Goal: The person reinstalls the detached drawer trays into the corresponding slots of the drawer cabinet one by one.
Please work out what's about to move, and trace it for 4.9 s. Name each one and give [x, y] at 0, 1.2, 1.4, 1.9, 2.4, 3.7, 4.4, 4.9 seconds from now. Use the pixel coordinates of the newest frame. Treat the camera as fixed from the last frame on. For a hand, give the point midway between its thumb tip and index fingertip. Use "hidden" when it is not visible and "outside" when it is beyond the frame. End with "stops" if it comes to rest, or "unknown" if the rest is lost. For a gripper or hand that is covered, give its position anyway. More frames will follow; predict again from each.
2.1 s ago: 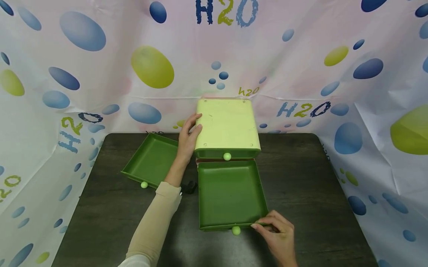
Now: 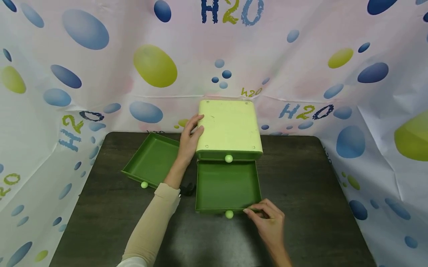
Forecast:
green drawer tray with knob: [228, 184] [227, 178] [226, 178] [227, 176] [227, 174] [227, 173] [227, 169] [226, 168]
right hand: [248, 211] [245, 198] [245, 198] [246, 191] [245, 187] [252, 173] [250, 165] [247, 163]

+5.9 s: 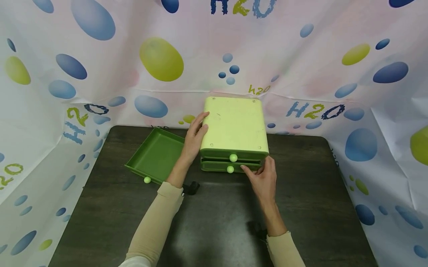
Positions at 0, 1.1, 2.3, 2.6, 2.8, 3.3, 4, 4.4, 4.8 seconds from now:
left hand: [207, 119] [207, 117] [201, 116] [197, 119] [194, 123] [189, 126] [186, 135] [180, 140] [178, 146]
right hand: [250, 162] [252, 157] [253, 156] [255, 157] [258, 156] [261, 154] [267, 149] [265, 144] [264, 144]

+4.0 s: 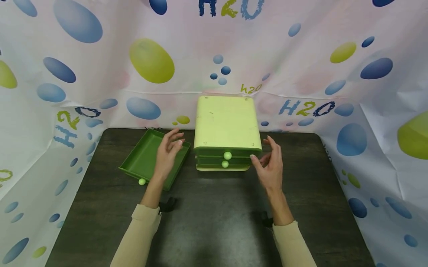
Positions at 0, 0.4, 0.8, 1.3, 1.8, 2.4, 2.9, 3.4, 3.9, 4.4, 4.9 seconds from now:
left hand: [179, 135] [173, 141] [171, 146] [162, 150] [154, 155] [147, 162] [139, 167] [140, 170] [140, 172] stops
right hand: [260, 147] [257, 143] [256, 143] [253, 140] stops

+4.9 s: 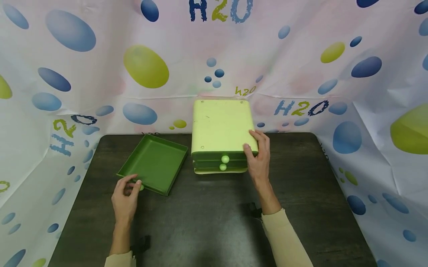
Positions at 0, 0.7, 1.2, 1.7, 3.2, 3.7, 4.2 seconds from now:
green drawer tray with knob: [153, 164] [153, 164] [154, 165] [152, 165] [151, 171] [153, 173] [154, 176]
left hand: [137, 179] [138, 182] [141, 184] [143, 185] [144, 193] [147, 199] [148, 202]

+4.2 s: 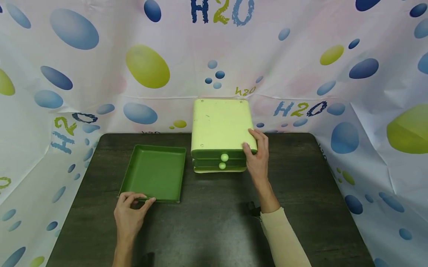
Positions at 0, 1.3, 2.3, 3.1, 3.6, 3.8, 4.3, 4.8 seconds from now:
green drawer tray with knob: [154, 174] [157, 186] [160, 193] [168, 200] [177, 200] [178, 199] [183, 199] [188, 198]
left hand: [149, 200] [151, 214] [154, 223] [163, 233] [175, 234] [177, 233] [183, 233] [190, 234]

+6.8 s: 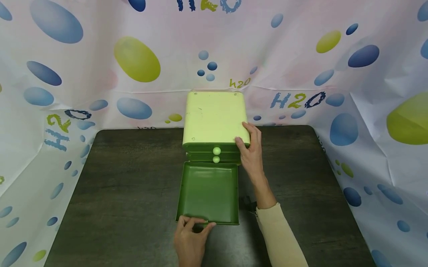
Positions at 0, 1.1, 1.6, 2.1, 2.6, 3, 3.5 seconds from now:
green drawer tray with knob: [209, 193] [214, 190] [215, 188] [216, 187] stops
left hand: [210, 225] [216, 220] [218, 219] [215, 213] [209, 214] stops

